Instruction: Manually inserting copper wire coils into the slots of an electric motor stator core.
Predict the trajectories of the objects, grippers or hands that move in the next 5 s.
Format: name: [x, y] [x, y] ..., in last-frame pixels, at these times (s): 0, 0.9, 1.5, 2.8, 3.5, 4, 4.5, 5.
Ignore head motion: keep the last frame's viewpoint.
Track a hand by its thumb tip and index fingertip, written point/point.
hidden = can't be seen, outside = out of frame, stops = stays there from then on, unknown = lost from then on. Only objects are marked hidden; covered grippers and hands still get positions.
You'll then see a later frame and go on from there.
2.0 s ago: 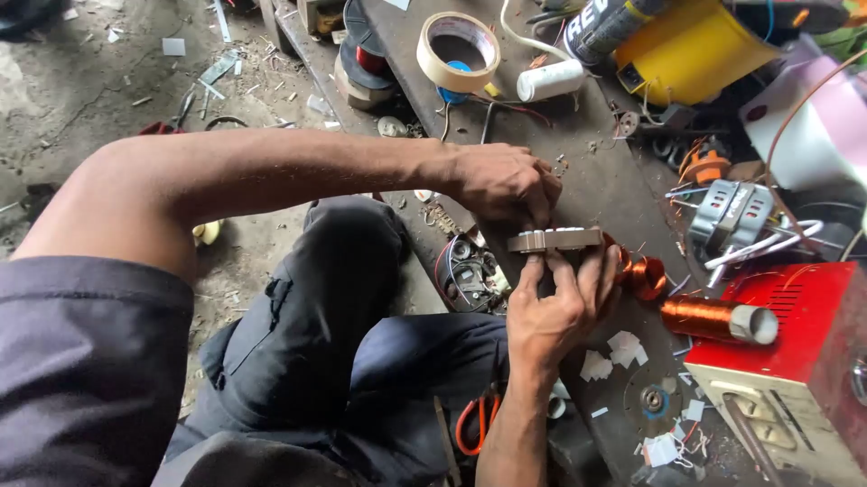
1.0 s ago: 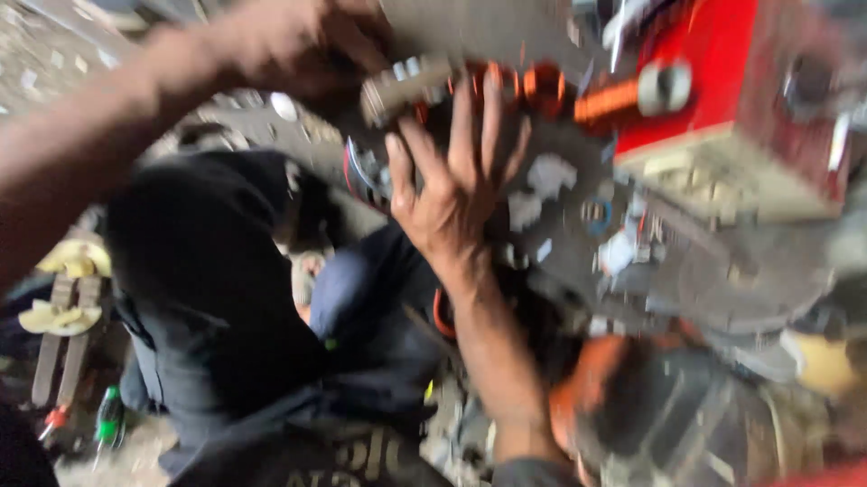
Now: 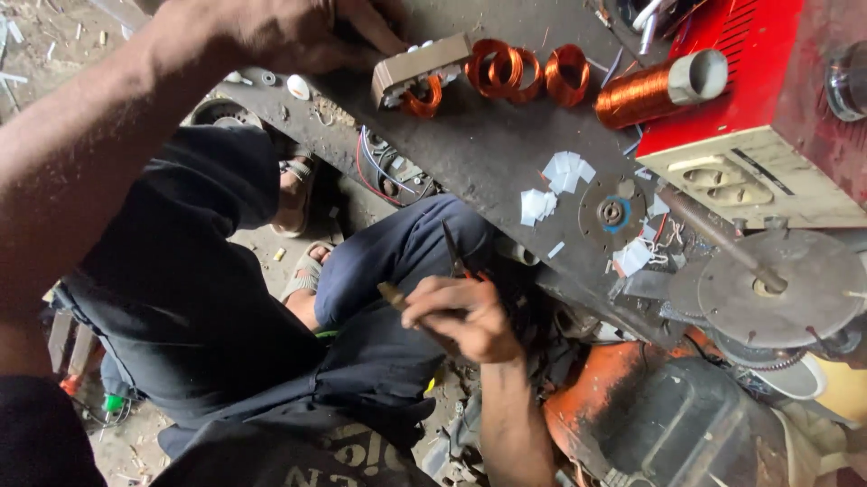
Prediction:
laminated metal stator core: [421, 65] [406, 88] [404, 89] [406, 89] stops
flat wooden stick tool: [423, 322] [472, 149] [471, 140] [464, 140] [459, 148] [469, 131] [474, 136] [486, 145]
copper wire coil: [421, 95] [409, 117] [408, 118] [411, 118] [413, 117] [410, 118] stops
left hand: [369, 61]/[406, 65] [360, 83]/[388, 79] [357, 84]/[388, 75] [361, 83]/[389, 74] [357, 83]/[390, 77] [358, 83]/[381, 80] [352, 94]/[382, 93] [361, 141]/[365, 100]
right hand: [426, 326]/[409, 322] [446, 141]/[446, 126] [443, 133]/[440, 119] [437, 132]/[437, 121] [438, 144]/[433, 136] [442, 128]/[441, 111] [441, 135]/[437, 122] [466, 143]/[458, 129]

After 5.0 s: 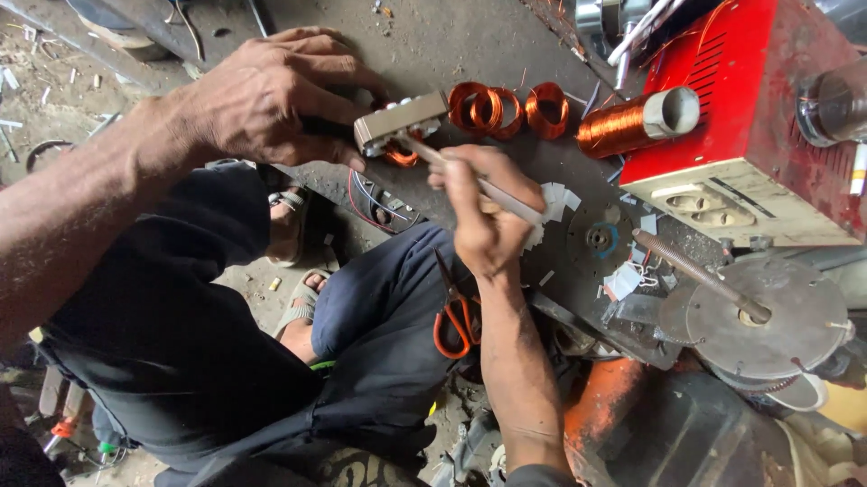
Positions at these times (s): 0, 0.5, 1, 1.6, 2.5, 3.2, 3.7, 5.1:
laminated metal stator core: [401, 119] [404, 124] [408, 132] [409, 133] [412, 129] [422, 118] stops
flat wooden stick tool: [471, 179] [401, 195] [407, 207] [403, 208] [382, 221] [380, 329] [382, 404] [382, 404]
copper wire coil: [400, 149] [410, 143] [416, 152] [418, 154] [415, 155] [419, 147] stops
left hand: [354, 168]/[356, 128] [356, 173]/[371, 129] [362, 180]/[377, 133] [354, 168]/[373, 128] [358, 168]/[382, 118] [341, 166]/[364, 79] [411, 279]/[429, 220] [484, 276]/[480, 277]
right hand: [455, 168]/[447, 155] [394, 158]/[395, 141] [398, 172]/[401, 163] [395, 176]/[402, 166] [404, 183]/[403, 154] [392, 298]/[386, 295] [522, 313]/[521, 307] [496, 272]/[518, 257]

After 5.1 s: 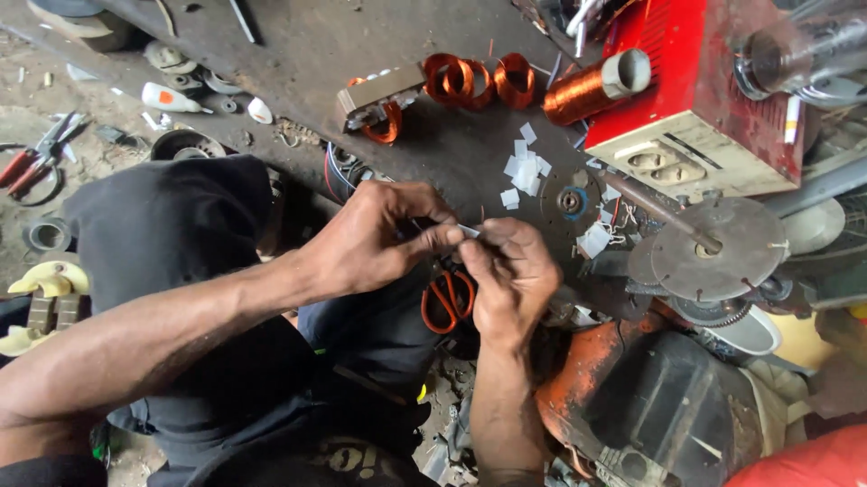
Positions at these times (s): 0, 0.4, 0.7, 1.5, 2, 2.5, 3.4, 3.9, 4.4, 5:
small white insulation paper piece: [467, 231] [458, 222] [456, 227] [451, 231] hidden hidden [362, 142] [360, 137] stops
left hand: [456, 238]/[452, 241] [445, 226]/[441, 232] [464, 253]/[464, 227] [460, 253]/[463, 235] [454, 250]/[457, 246] [438, 236]/[433, 227] [336, 122]/[355, 110] [335, 126]/[354, 111] stops
right hand: [468, 241]/[487, 225] [452, 226]/[462, 217] [446, 234]/[454, 230] [442, 233]/[450, 235] [437, 235]/[453, 241] [439, 224]/[441, 231] [373, 159]/[369, 149] [372, 152]/[373, 142] [366, 149]/[362, 133] [368, 151]/[366, 147]

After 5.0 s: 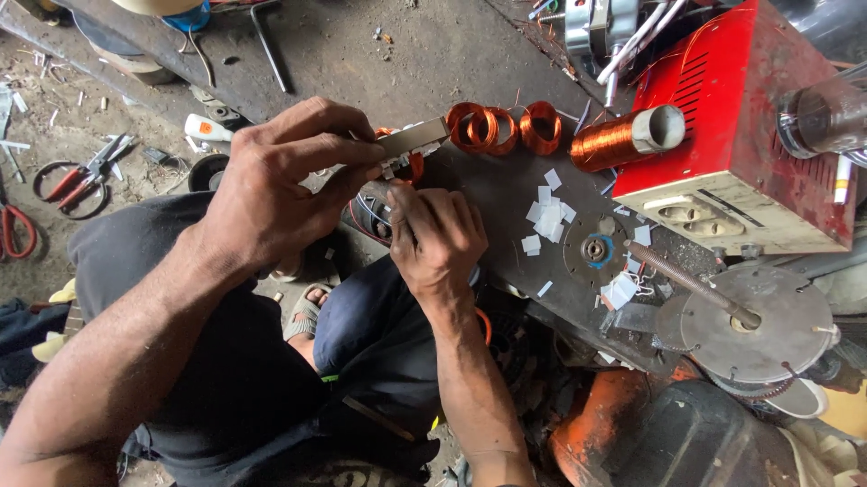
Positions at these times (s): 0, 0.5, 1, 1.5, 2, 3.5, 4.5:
left hand: [368, 178]/[382, 164] [370, 175]/[382, 163] [382, 175]/[384, 97] [370, 166]/[363, 89] [382, 173]/[380, 149] [424, 121]/[417, 83] [424, 123]/[417, 87]
right hand: [399, 192]/[397, 188] [398, 187]/[395, 174] [397, 197]/[394, 177] [404, 277]/[405, 264] [446, 284]/[449, 277] [443, 191]/[442, 159] [448, 168]/[450, 156]

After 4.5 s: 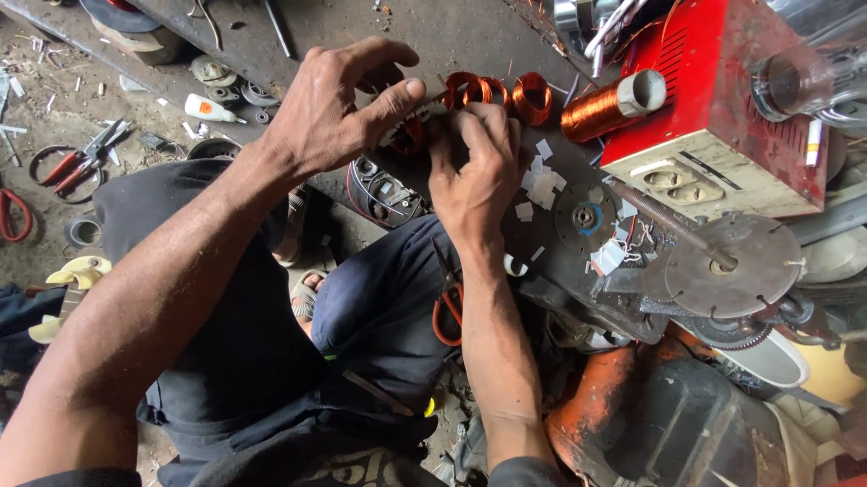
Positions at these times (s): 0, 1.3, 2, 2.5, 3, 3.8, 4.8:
left hand: [419, 88]/[411, 60] [415, 93]/[420, 76] [416, 91]/[432, 62] [417, 84]/[440, 70] [413, 82]/[435, 60] [426, 94]/[402, 1] [433, 88]/[395, 91]
right hand: [441, 141]/[442, 128] [410, 146]/[416, 131] [411, 151]/[417, 133] [405, 153]/[417, 142] [407, 140]/[421, 124] [403, 139]/[421, 128] [391, 403]/[401, 377]

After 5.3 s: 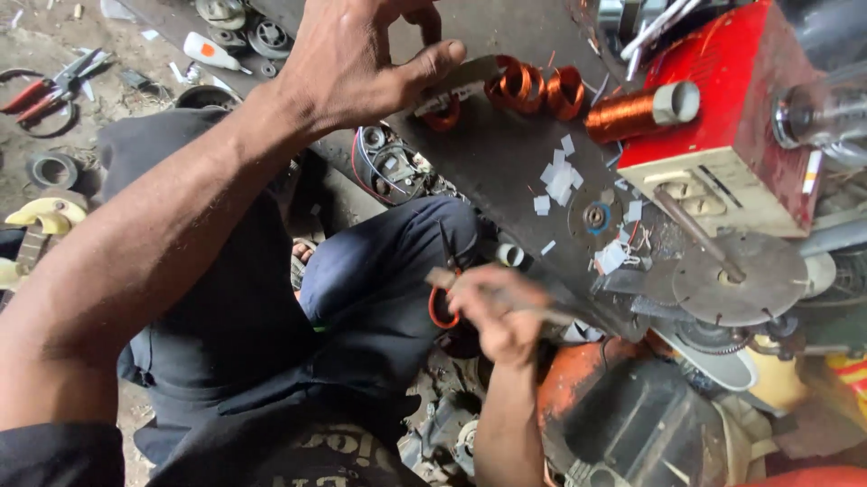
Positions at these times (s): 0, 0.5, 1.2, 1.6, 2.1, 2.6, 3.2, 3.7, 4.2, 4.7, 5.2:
laminated metal stator core: [454, 81] [441, 69] [450, 71] [447, 65] [446, 72] stops
flat wooden stick tool: [499, 295] [476, 145] [471, 133] [493, 153] [518, 140] [515, 139] [500, 147] [465, 158] [471, 156] [471, 151] [490, 144]
copper wire coil: [440, 114] [424, 105] [434, 104] [433, 98] [432, 105] stops
left hand: [452, 57]/[426, 44] [441, 55]/[442, 21] [442, 48]/[450, 27] [443, 52]/[449, 3] [435, 59]/outside [439, 65]/[465, 6] [440, 68]/[451, 20] [437, 57]/[457, 19] [440, 62]/[456, 24] [442, 57]/outside [441, 62]/[452, 4]
right hand: [465, 299]/[467, 284] [454, 127]/[458, 105] [452, 119]/[453, 97] [472, 132]/[475, 115] [475, 114]/[481, 96] [472, 111]/[478, 98] [471, 122]/[475, 106] [453, 140]/[452, 128] [453, 134]/[455, 118] [455, 127]/[454, 114] [462, 115]/[468, 103]

